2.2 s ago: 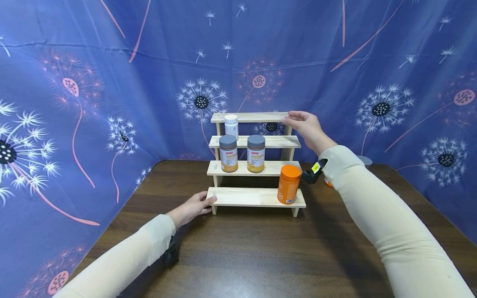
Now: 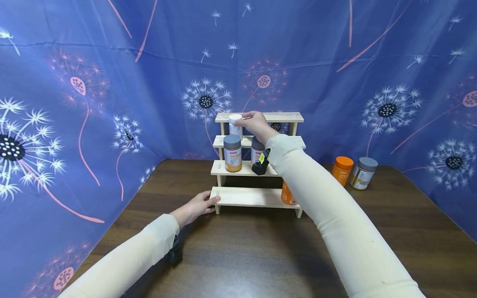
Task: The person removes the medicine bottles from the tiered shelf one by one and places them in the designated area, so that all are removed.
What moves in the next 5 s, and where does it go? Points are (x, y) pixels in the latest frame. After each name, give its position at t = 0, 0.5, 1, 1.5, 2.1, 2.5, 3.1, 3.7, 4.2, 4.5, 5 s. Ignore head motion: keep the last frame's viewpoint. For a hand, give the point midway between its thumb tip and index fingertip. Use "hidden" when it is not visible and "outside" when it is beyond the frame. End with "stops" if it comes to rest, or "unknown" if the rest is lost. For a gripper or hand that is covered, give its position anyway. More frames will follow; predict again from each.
small white pill bottle: (236, 127) (235, 126) (235, 126) (235, 126) (236, 126) (237, 124) (240, 116) (251, 116) (259, 118) (266, 119) (272, 122)
right hand: (242, 118) (240, 119) (239, 123) (238, 124) (240, 119) (242, 117) (244, 108) (256, 108) (265, 109) (271, 111) (278, 113)

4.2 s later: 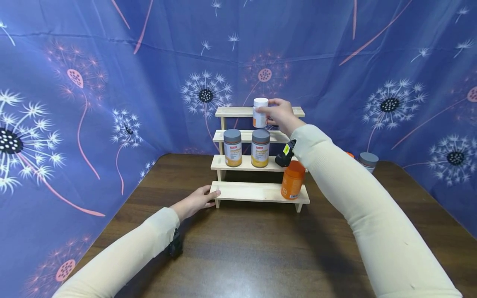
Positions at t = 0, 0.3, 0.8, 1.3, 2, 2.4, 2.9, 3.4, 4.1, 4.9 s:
small white pill bottle: (260, 113) (267, 114) (273, 117) (280, 118) (290, 120) (299, 122) (306, 124) (312, 125) (319, 136) (318, 151)
right hand: (266, 104) (272, 105) (279, 108) (287, 109) (299, 111) (308, 114) (316, 116) (322, 117) (331, 127) (331, 145)

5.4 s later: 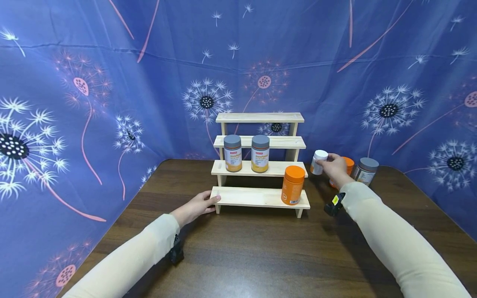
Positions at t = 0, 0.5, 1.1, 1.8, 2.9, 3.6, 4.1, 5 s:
small white pill bottle: (318, 162) (318, 168) (318, 173) stops
right hand: (329, 158) (327, 166) (326, 171) (329, 164) (329, 143) (322, 135) (317, 133) (293, 133)

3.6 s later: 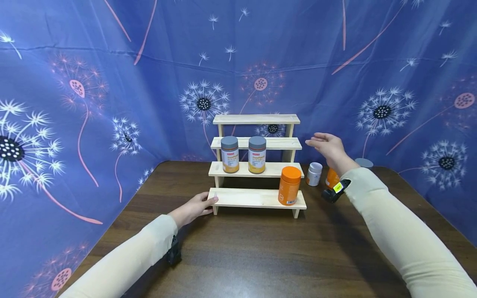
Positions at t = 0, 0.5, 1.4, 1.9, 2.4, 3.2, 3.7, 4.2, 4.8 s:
right hand: (318, 136) (312, 134) (290, 134) (275, 138) (264, 142) (261, 146) (261, 146) (260, 147) (265, 142)

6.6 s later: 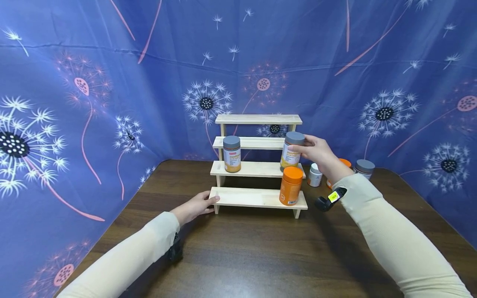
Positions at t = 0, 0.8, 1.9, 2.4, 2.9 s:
gray-lidded jar with white and yellow label: (292, 151) (304, 153) (314, 157) (319, 159) (325, 162)
right hand: (299, 140) (310, 142) (322, 146) (328, 147) (335, 150)

